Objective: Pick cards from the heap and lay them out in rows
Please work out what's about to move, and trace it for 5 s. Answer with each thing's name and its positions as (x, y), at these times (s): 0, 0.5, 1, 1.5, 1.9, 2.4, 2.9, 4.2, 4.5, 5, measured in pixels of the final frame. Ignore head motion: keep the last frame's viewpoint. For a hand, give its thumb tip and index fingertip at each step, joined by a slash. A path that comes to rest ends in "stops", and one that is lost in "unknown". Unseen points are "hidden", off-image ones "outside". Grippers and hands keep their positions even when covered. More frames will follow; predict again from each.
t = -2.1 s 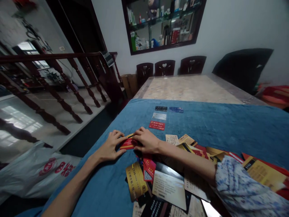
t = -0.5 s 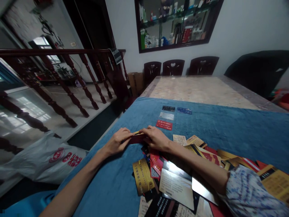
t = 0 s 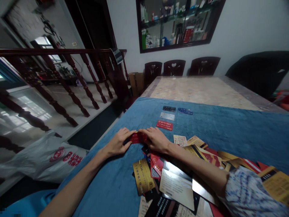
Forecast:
red card: (137, 138) (137, 134) (138, 132) (147, 126) (168, 120) (185, 119) stops
left hand: (131, 141)/(137, 132) (132, 140)/(134, 129) (132, 137)/(134, 128) (139, 130)/(141, 122) (157, 125)/(161, 117) (174, 123)/(177, 116) (178, 121)/(179, 116) (177, 119)/(177, 117) (177, 119)/(177, 117) (173, 116)/(176, 112)
right hand: (146, 140)/(138, 132) (146, 137)/(139, 128) (146, 136)/(143, 127) (154, 131)/(152, 124) (173, 128)/(171, 119) (189, 126)/(188, 119) (189, 124)/(189, 118) (188, 123)/(189, 119) (188, 123)/(189, 120) (189, 122)/(188, 113)

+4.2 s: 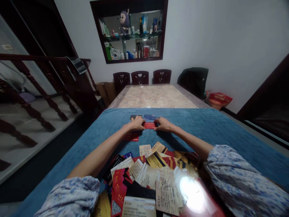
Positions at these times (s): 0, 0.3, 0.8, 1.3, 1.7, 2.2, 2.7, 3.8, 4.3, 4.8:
gold card with orange face: (96, 166) (96, 166) (96, 166) (96, 166) (96, 166) (92, 166) (92, 166) (91, 160) (93, 156) (93, 157)
left hand: (144, 129)/(144, 126) (144, 129)/(144, 127) (139, 127)/(142, 122) (115, 137)/(118, 132) (95, 153)/(100, 148) (92, 162)/(96, 156) (92, 171)/(96, 159) (88, 157)/(93, 159) (93, 158)/(100, 158) (90, 156)/(94, 151)
right hand: (154, 130)/(155, 126) (154, 130)/(155, 127) (155, 129)/(153, 121) (145, 128)/(143, 123) (127, 137)/(122, 132) (109, 161)/(105, 152) (107, 168)/(105, 157) (112, 154)/(110, 156) (108, 152)/(106, 154) (107, 149)/(106, 148)

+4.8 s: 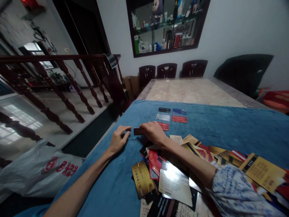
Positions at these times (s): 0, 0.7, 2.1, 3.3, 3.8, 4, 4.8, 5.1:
gold card with orange face: (139, 131) (139, 133) (145, 125) (180, 125) (180, 126) (180, 127) (180, 127) (182, 126)
left hand: (130, 132)/(132, 129) (133, 134)/(136, 131) (138, 130)/(141, 121) (172, 129)/(174, 124) (173, 129)/(173, 125) (172, 129)/(173, 125) (172, 128)/(174, 125) (176, 134)/(178, 137)
right hand: (142, 130)/(140, 130) (145, 134)/(141, 129) (153, 129)/(150, 124) (186, 132)/(184, 125) (187, 132)/(185, 127) (186, 133)/(185, 127) (188, 134)/(185, 126) (189, 137)/(185, 135)

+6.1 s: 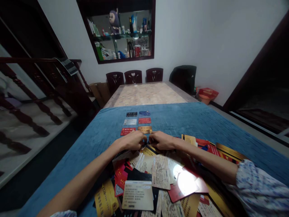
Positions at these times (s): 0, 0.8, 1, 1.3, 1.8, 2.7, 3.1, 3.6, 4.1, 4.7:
gold card with black stripe: (190, 140) (190, 140) (190, 140) (195, 146) (192, 149) (194, 147) (187, 141) (185, 139) (192, 133) (186, 133)
left hand: (139, 144)/(142, 147) (170, 149)/(175, 145) (183, 153)/(182, 146) (190, 157)/(184, 150) (191, 160)/(178, 151) (173, 147)/(175, 152) (166, 139)/(170, 145) (164, 139)/(169, 141) (165, 131)/(171, 126) (165, 132)/(165, 133)
right hand: (154, 145)/(151, 146) (182, 132)/(175, 132) (195, 137)/(180, 133) (199, 142)/(181, 139) (191, 143)/(182, 143) (191, 143)/(184, 143) (188, 142)/(184, 143) (186, 140)/(186, 141) (183, 128)/(176, 126) (174, 135)/(173, 129)

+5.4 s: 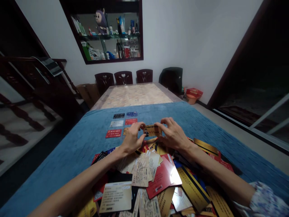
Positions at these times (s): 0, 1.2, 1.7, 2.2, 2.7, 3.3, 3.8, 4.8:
gold card with black stripe: (152, 131) (145, 113) stops
left hand: (144, 134)/(145, 126) (141, 118)/(141, 114) (140, 117)/(140, 115) (140, 116)/(140, 116) (140, 116)/(140, 115) (143, 121)/(145, 115) (150, 130)/(153, 124) (165, 144)/(167, 144)
right hand: (158, 133)/(155, 125) (150, 116)/(149, 113) (149, 115)/(148, 114) (149, 115)/(148, 114) (150, 114)/(147, 111) (152, 115)/(149, 114) (163, 123)/(160, 124) (177, 144)/(165, 142)

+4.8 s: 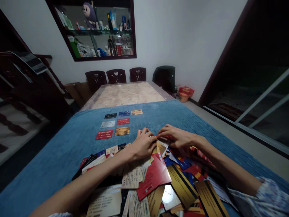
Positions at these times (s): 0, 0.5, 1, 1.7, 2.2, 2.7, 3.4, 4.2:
black card with pale back: (163, 145) (173, 140) (169, 131) (161, 131) (158, 127) (156, 125) (155, 126) (140, 119)
left hand: (157, 144)/(158, 143) (168, 147)/(165, 145) (162, 137)/(167, 138) (154, 134)/(159, 127) (150, 129)/(155, 124) (148, 130)/(152, 123) (146, 132)/(150, 121) (135, 125)/(137, 117)
right hand: (168, 143)/(156, 141) (179, 140)/(172, 137) (174, 131)/(171, 132) (172, 130)/(163, 126) (163, 134)/(161, 123) (165, 128)/(160, 120) (161, 129)/(157, 120) (145, 124)/(142, 116)

